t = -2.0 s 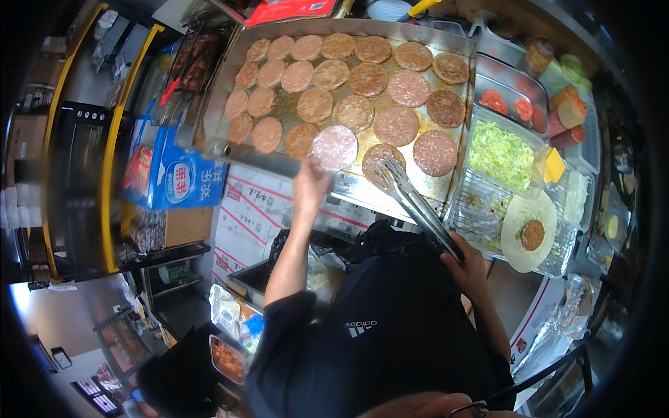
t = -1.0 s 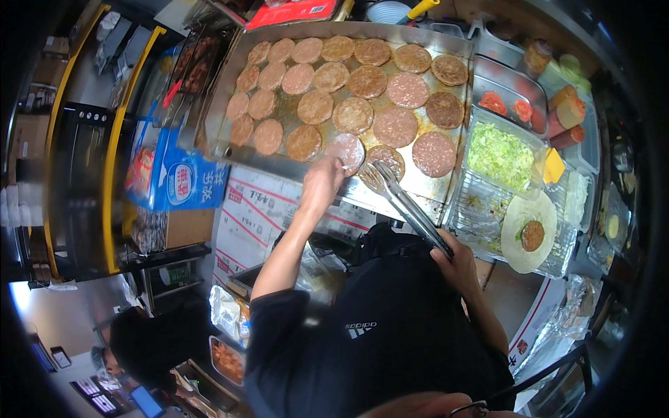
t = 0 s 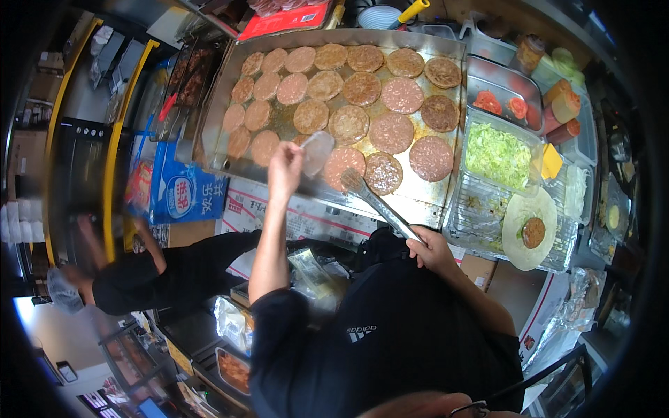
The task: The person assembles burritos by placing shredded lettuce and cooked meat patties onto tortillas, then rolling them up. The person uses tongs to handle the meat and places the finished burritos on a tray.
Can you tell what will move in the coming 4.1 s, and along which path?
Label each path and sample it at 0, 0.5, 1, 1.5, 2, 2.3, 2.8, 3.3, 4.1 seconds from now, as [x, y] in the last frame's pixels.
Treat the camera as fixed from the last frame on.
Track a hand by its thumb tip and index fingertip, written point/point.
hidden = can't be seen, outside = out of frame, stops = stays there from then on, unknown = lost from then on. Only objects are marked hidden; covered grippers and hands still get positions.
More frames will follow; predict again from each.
metal tongs: [383, 207] [387, 215] [377, 229] [413, 222] [348, 186] [321, 158] [319, 170] stops
round clear plastic patty liner: [316, 153] [266, 177] [312, 261] hidden hidden hidden hidden hidden hidden
left hand: [299, 151]/[297, 152] [252, 191]/[251, 195] [310, 269]/[312, 272] [333, 292]/[333, 299] [346, 246]/[343, 245] [350, 254]/[351, 257] [353, 258]/[355, 258] [415, 260]/[410, 256] [495, 233]/[498, 223]
right hand: [410, 242]/[406, 234] [425, 248]/[421, 247] [426, 254]/[423, 235] [450, 259]/[449, 237] [383, 209]/[371, 213] [345, 186]/[328, 205] [346, 270]/[352, 280] [483, 266]/[483, 263] [536, 252]/[535, 253]

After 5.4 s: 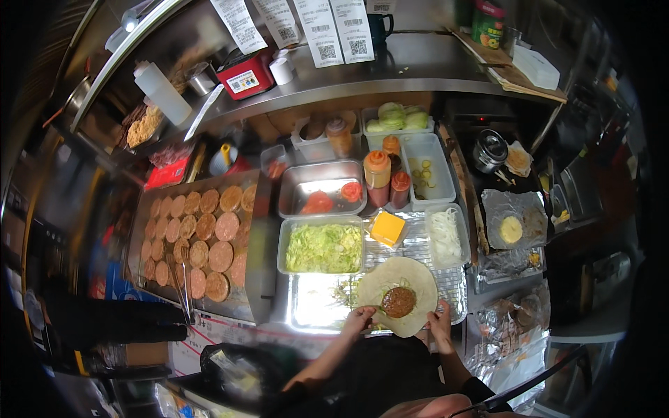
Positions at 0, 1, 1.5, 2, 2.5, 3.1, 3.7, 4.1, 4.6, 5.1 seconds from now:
left hand: [374, 309]/[377, 311] [371, 319]/[374, 313] [371, 320]/[372, 315] [372, 318]/[371, 315] [371, 319]/[371, 314] [361, 320]/[358, 318] [348, 331]/[347, 317] [375, 313]/[375, 303] [380, 301]/[377, 296] [393, 315]/[402, 303]
right hand: [429, 312]/[436, 303] [414, 326]/[415, 322] [414, 327]/[417, 322] [412, 331]/[416, 325] [411, 329]/[413, 326] [410, 327]/[413, 326] [411, 325]/[414, 326] [413, 315]/[417, 313] [412, 304]/[415, 301] [414, 302]/[417, 299]

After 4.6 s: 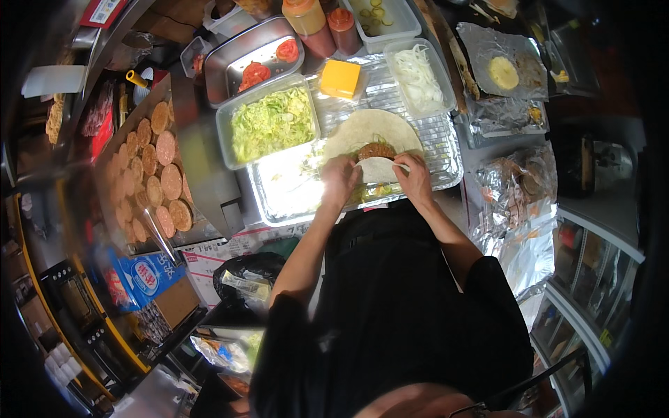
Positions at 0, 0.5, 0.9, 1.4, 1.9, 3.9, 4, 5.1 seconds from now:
left hand: [357, 169]/[352, 163] [375, 184]/[383, 168] [385, 177]/[384, 164] [383, 173]/[380, 162] [370, 174]/[369, 156] [376, 181]/[376, 166] [376, 181]/[376, 165] [374, 178]/[368, 160]
right hand: [397, 166]/[399, 162] [398, 164]/[401, 160] [406, 178]/[402, 184] [390, 178]/[396, 173] [388, 184]/[379, 168] [396, 151]/[401, 145] [396, 148]/[401, 143] [386, 169]/[382, 163]

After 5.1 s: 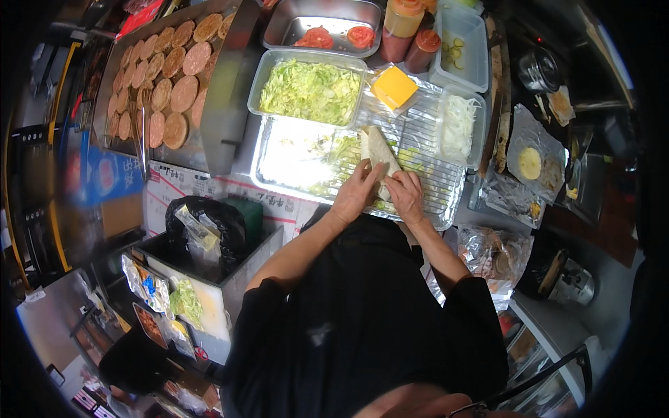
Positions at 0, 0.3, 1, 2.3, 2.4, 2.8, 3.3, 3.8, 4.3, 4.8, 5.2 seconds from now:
tortilla wrap with patty and lettuce: [379, 160] [379, 162] [379, 162] [399, 173] [402, 177] [535, 134] [520, 116] [530, 124] stops
left hand: [376, 188]/[379, 170] [370, 192]/[378, 176] [363, 193]/[376, 180] [394, 170]/[388, 152] [398, 175]/[393, 158] [364, 199]/[362, 188] [366, 203]/[363, 191] [385, 195]/[381, 193] [373, 206]/[379, 204] [353, 194]/[355, 192] [359, 193]/[361, 190]
right hand: [390, 185]/[389, 179] [396, 165]/[396, 158] [369, 151]/[369, 142] [414, 176]/[408, 166] [420, 181]/[416, 166] [542, 135]/[541, 130] [533, 119]/[542, 114] [412, 199]/[413, 195] [420, 246]/[424, 243] [488, 258]/[499, 259] [513, 191]/[520, 180]

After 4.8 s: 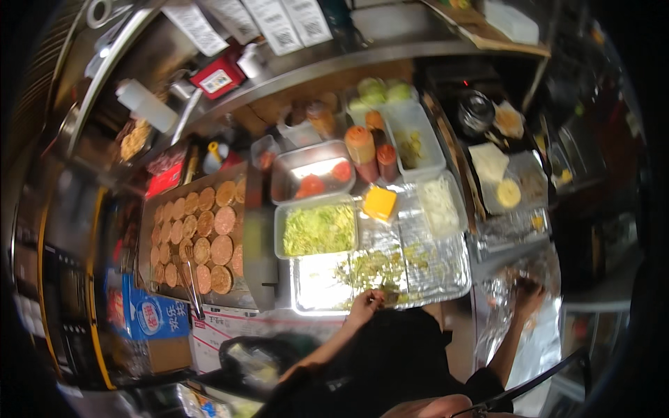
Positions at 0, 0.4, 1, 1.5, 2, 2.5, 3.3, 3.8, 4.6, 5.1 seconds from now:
white order receipt: hidden outside outside outside [462, 53] [526, 414] outside [514, 416] hidden hidden
clear plastic bun bag: [514, 287] [514, 287] [514, 287] [514, 287] [514, 287] [514, 287] [514, 287] [514, 287] [514, 287] [538, 276]
left hand: [379, 299]/[381, 297] [384, 296]/[386, 293] [360, 312]/[361, 312] [356, 308]/[357, 307] [360, 316]/[363, 314] [353, 325]/[354, 324] [374, 338]/[376, 337] [368, 331]/[370, 329] [360, 316]/[363, 311] [379, 299]/[381, 290]
right hand: [524, 287]/[533, 280] [496, 225]/[497, 212] [345, 10]/outside outside [473, 108]/[478, 74] [514, 416]/[522, 417] outside [516, 414]/[523, 413] [548, 264]/[537, 265] [551, 279]/[562, 286]

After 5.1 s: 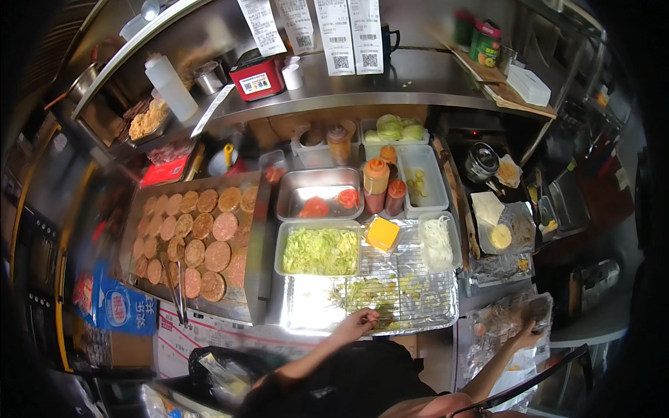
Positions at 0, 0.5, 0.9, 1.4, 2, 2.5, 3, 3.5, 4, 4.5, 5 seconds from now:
metal tongs: [176, 284] [176, 284] [176, 284] [176, 284] [176, 284] [176, 284] [176, 284] [176, 284] [176, 284] [177, 287] [213, 287]
clear plastic bun bag: [523, 316] [411, 292] [368, 293] [191, 367] [224, 374] [227, 386] stops
dark seeded bun top: [536, 313] [402, 306] [367, 302] [352, 319] [347, 309] [357, 315] [364, 308] [389, 285] stops
dark bun bottom: [536, 317] [402, 311] [365, 306] [351, 322] [343, 314] [350, 319] [362, 313] [367, 308] stops
left hand: [376, 323]/[378, 315] [391, 307]/[394, 300] [326, 309]/[331, 305] [188, 380]/[171, 373] [242, 370]/[229, 367] [228, 391]/[221, 402] [286, 346]/[285, 343] [297, 338]/[298, 336] [234, 339]/[231, 335] [193, 315]/[196, 314] [232, 331]/[233, 326]
right hand: [534, 319]/[543, 326] [414, 312]/[412, 285] [390, 299]/[379, 279] [365, 318]/[354, 300] [355, 303]/[353, 289] [357, 319]/[361, 303] [366, 320]/[374, 298] [390, 294]/[394, 274] [350, 315]/[346, 307] [293, 338]/[290, 335] [248, 344]/[249, 322]

